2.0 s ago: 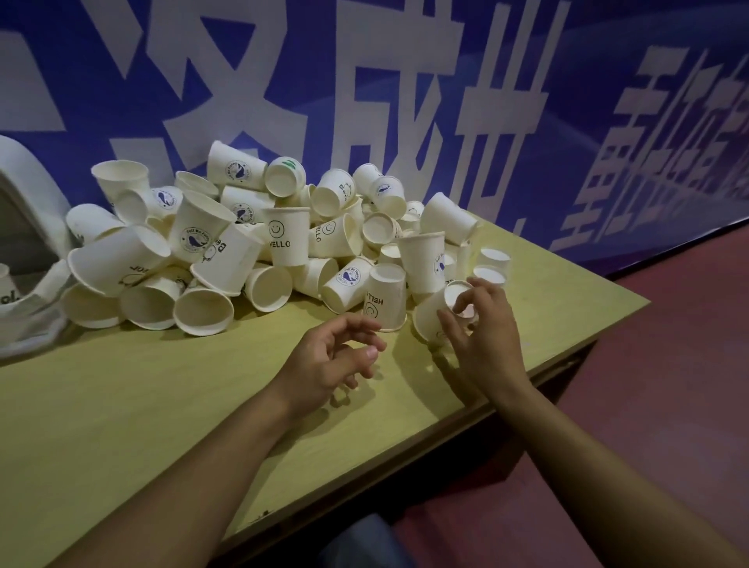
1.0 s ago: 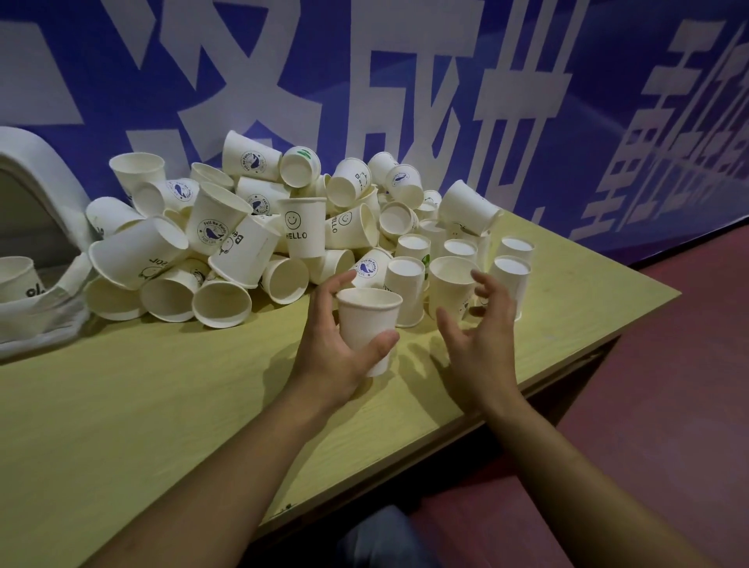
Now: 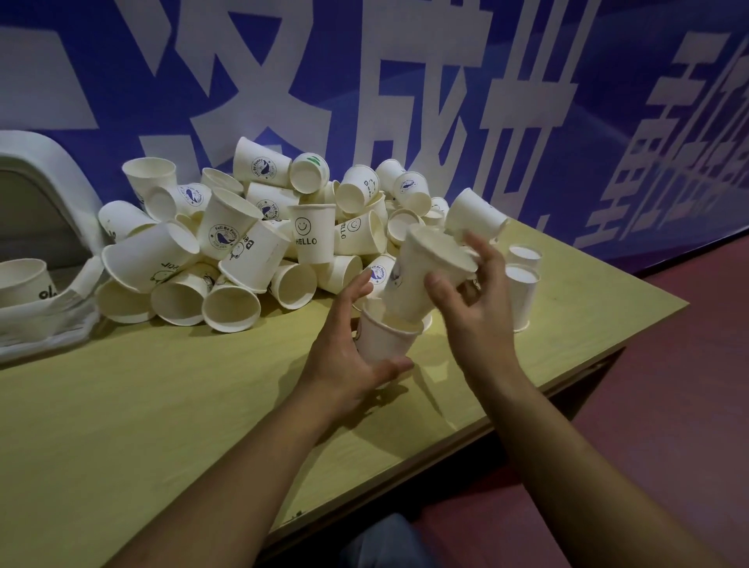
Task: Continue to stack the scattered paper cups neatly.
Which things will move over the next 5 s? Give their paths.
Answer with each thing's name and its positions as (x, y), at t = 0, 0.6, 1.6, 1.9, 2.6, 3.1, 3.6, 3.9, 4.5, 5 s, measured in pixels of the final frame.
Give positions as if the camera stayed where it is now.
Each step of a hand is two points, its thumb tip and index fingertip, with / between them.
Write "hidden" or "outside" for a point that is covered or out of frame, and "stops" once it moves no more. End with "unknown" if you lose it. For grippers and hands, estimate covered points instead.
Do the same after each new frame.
white HELLO paper cup: (384, 336) (373, 333) (364, 345) (361, 350) (380, 352) (397, 371) (387, 363) (367, 350) (380, 354) (393, 369)
white paper cup with blue logo: (421, 275) (381, 302) hidden hidden hidden hidden hidden hidden hidden hidden
white HELLO paper cup: (412, 294) (410, 293) (375, 293) (367, 304) hidden hidden hidden hidden hidden hidden
white HELLO paper cup: (518, 297) (518, 297) (518, 297) (518, 297) (506, 301) (418, 275) (405, 280) (376, 296) hidden hidden
white HELLO paper cup: (468, 267) (468, 267) (468, 267) (468, 267) (468, 267) (468, 267) (468, 267) (468, 267) (458, 282) (410, 274)
left hand: (414, 365)/(370, 268) (400, 342)/(369, 278) (400, 341)/(349, 274) (401, 347)/(360, 282) (411, 347)/(377, 276) (422, 371)/(396, 291) (412, 359)/(381, 288) (397, 334)/(359, 272) (402, 344)/(378, 284) (417, 364)/(384, 274)
right hand: (427, 273)/(461, 233) (412, 295)/(417, 274) (413, 288)/(398, 271) (399, 321)/(389, 282) (505, 293)/(515, 288) (430, 294)/(439, 281) (424, 296)/(436, 255) (421, 303)/(406, 292) (466, 276)/(485, 279) (410, 298)/(440, 233)

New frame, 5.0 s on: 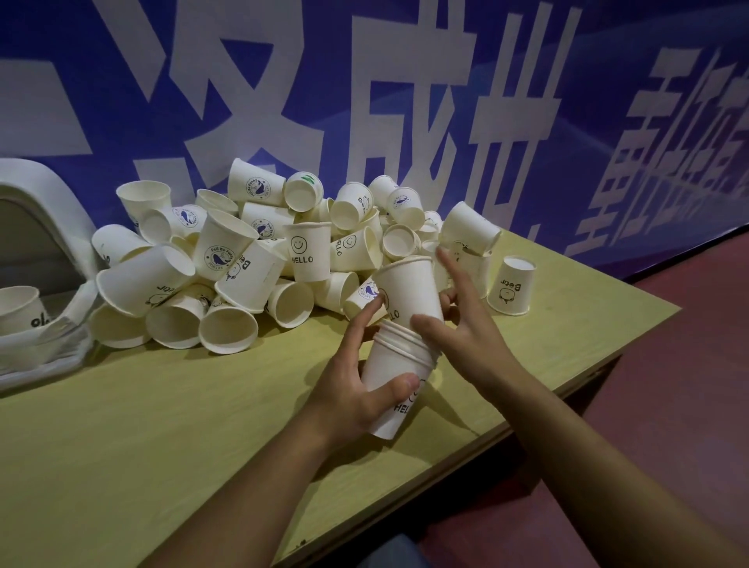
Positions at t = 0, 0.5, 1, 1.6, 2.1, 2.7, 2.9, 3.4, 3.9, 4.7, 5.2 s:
white HELLO paper cup: (394, 388) (374, 368) (381, 373) (395, 392) (375, 371) (370, 369) (376, 375) (388, 386) (373, 370) (378, 376) (387, 386)
white HELLO paper cup: (410, 293) (381, 310) hidden hidden hidden hidden hidden hidden hidden hidden hidden
white paper cup with bear print: (511, 286) (511, 286) (507, 286) (405, 293) (372, 301) hidden hidden hidden hidden hidden hidden
white paper cup with green print: (419, 279) (419, 279) (419, 279) (419, 279) (419, 279) (418, 284) (429, 280) (401, 289) (379, 293) hidden hidden
white paper cup with bear print: (399, 242) (399, 242) (399, 242) (399, 242) (399, 242) (399, 242) (399, 242) (399, 242) (399, 242) (439, 299) (394, 278)
left hand: (418, 382)/(382, 291) (400, 355)/(363, 292) (406, 361)/(372, 292) (425, 390)/(394, 300) (406, 360)/(359, 282) (397, 356)/(355, 282) (404, 363)/(369, 289) (418, 380)/(391, 295) (403, 356)/(353, 280) (406, 364)/(370, 287) (416, 376)/(385, 294)
right hand: (409, 315)/(436, 249) (430, 307)/(419, 297) (502, 288)/(511, 278) (427, 295)/(432, 301) (428, 305)/(410, 290) (422, 290)/(431, 280) (439, 284)/(453, 281) (432, 278)/(427, 286) (415, 294)/(390, 281) (428, 310)/(447, 268) (422, 283)/(423, 286)

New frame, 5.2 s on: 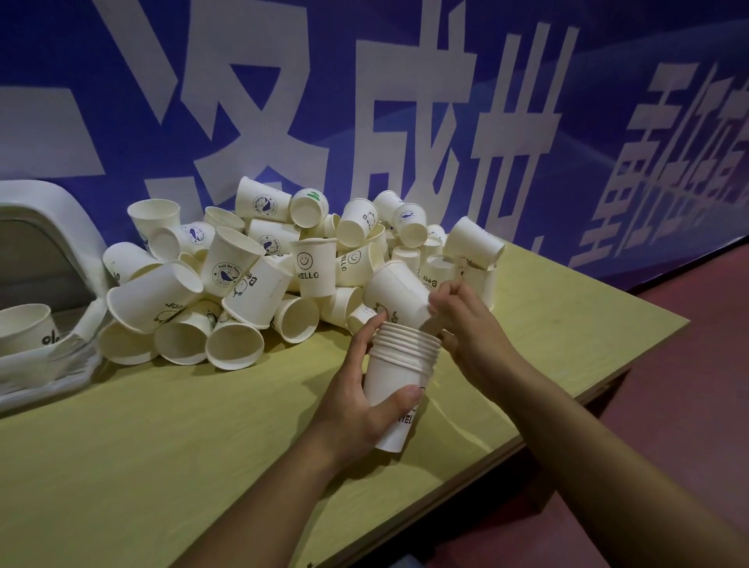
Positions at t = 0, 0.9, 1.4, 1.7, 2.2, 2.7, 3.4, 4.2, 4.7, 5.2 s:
white HELLO paper cup: (393, 403) (373, 388) (380, 387) (383, 390) (393, 401) (385, 396) (378, 391) (393, 408) (390, 402) (376, 390)
white paper cup with bear print: (399, 295) (375, 310) hidden hidden hidden hidden hidden hidden hidden hidden
white paper cup with blue logo: (474, 244) (474, 244) (469, 242) (448, 230) (406, 294) (395, 301) hidden hidden hidden hidden
white HELLO paper cup: (477, 283) (477, 283) (477, 283) (477, 283) (477, 283) (477, 283) (474, 288) (406, 292) (399, 285) (382, 297)
left hand: (422, 393)/(390, 310) (402, 369)/(354, 293) (409, 374)/(365, 295) (411, 376)/(370, 298) (426, 393)/(384, 300) (416, 381)/(370, 297) (408, 377)/(360, 294) (425, 395)/(387, 304) (420, 387)/(375, 298) (403, 372)/(348, 290)
right hand: (426, 298)/(428, 301) (410, 308)/(388, 300) (469, 262)/(485, 231) (451, 256)/(475, 214) (420, 312)/(424, 249) (432, 293)/(412, 291) (471, 281)/(481, 265) (432, 295)/(431, 311) (422, 286)/(423, 255) (432, 276)/(419, 269)

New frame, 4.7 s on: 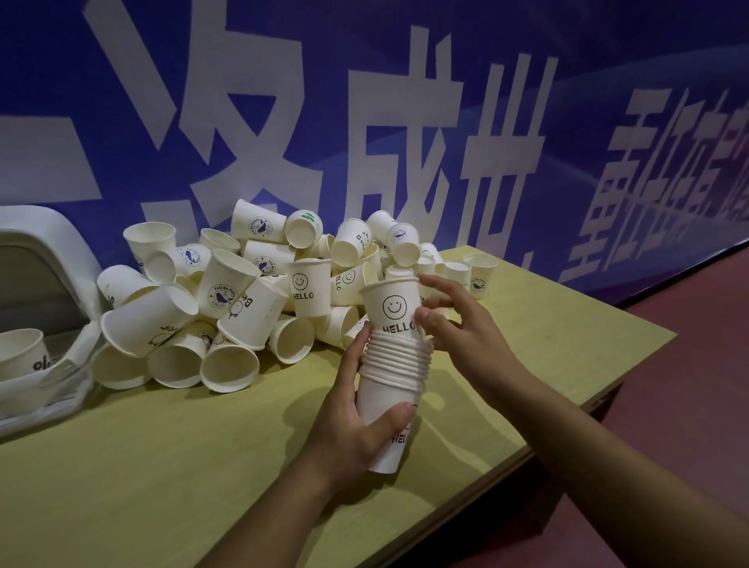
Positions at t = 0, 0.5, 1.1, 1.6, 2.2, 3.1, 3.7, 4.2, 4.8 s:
white HELLO paper cup: (386, 423) (373, 411) (373, 413) (385, 424) (389, 429) (367, 408) (366, 409) (381, 422) (364, 411)
white HELLO paper cup: (393, 307) (377, 321) hidden hidden hidden hidden hidden hidden hidden
white paper cup with bear print: (431, 297) (431, 297) (429, 304) (412, 304) (393, 299) (364, 310) hidden hidden hidden
white paper cup: (399, 285) (399, 285) (399, 285) (399, 285) (399, 285) (399, 285) (406, 295) hidden (357, 310)
left hand: (416, 407)/(370, 319) (399, 392)/(344, 311) (400, 391)/(351, 314) (417, 407)/(375, 321) (420, 411)/(379, 326) (395, 387)/(344, 313) (394, 388)/(344, 313) (412, 403)/(369, 323) (392, 390)/(345, 317)
right hand: (416, 306)/(416, 275) (425, 296)/(412, 288) (427, 302)/(439, 299) (424, 309)/(423, 286) (400, 304)/(409, 257) (412, 303)/(408, 274) (416, 287)/(423, 287) (430, 294)/(427, 282) (402, 317)/(388, 310)

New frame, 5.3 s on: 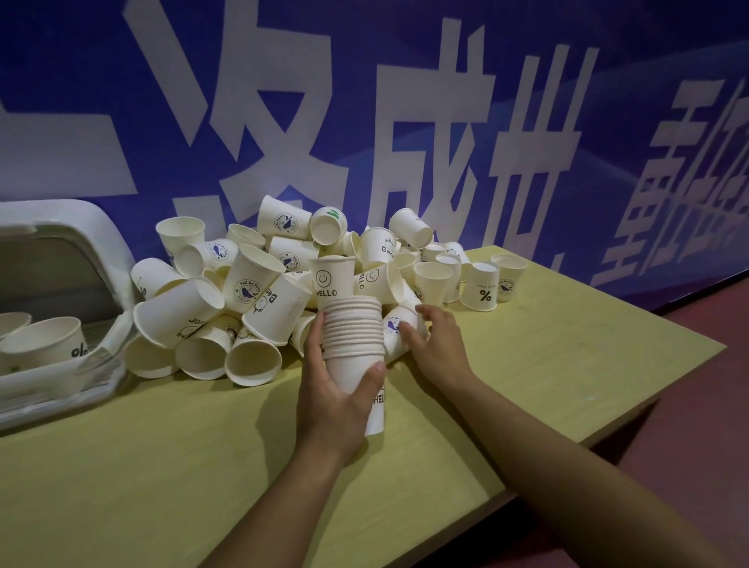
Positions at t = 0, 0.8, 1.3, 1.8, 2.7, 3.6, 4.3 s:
white HELLO paper cup: (358, 394) (375, 405) (384, 408) (372, 401) (345, 381) (354, 381) (154, 480)
white paper cup with blue logo: (401, 329) (435, 297) (429, 296) (392, 302) hidden hidden hidden
white HELLO paper cup: (378, 285) (378, 285) (378, 285) (378, 285) (378, 286) (380, 268) (153, 339)
left hand: (386, 369)/(325, 306) (407, 390)/(370, 310) (419, 400)/(388, 317) (402, 379)/(360, 313) (372, 359)/(315, 300) (386, 375)/(331, 294) (198, 423)/(78, 319)
right hand: (402, 323)/(415, 306) (468, 294)/(462, 289) (437, 295)/(448, 275) (421, 310)/(410, 299) (378, 304)/(395, 261) (393, 271)/(380, 231) (124, 348)/(131, 344)

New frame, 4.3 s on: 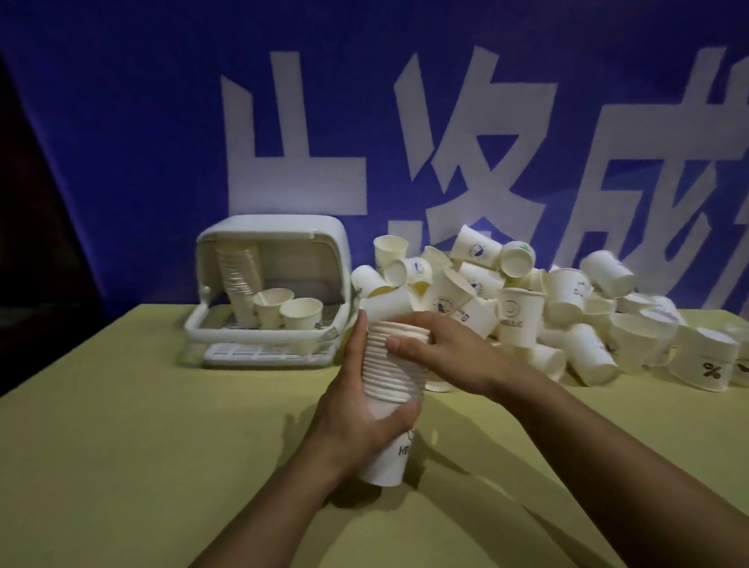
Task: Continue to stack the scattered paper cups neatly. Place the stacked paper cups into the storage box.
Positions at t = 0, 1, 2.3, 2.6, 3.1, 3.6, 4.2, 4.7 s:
white HELLO paper cup: (389, 438) (248, 260) (276, 309) (274, 305) (276, 297) (275, 299) (273, 308) (273, 308)
left hand: (423, 406)/(361, 306) (274, 274)/(224, 236) (288, 298)/(249, 250) (289, 288)/(241, 247) (292, 281)/(250, 254) (284, 272)/(243, 258) (344, 311)/(339, 302) (408, 437)/(417, 417)
right hand: (385, 333)/(379, 331) (320, 371)/(308, 366) (319, 373)/(307, 370) (318, 373)/(306, 370) (319, 373)/(307, 370) (320, 374)/(308, 372) (400, 342)/(386, 334) (443, 369)/(434, 365)

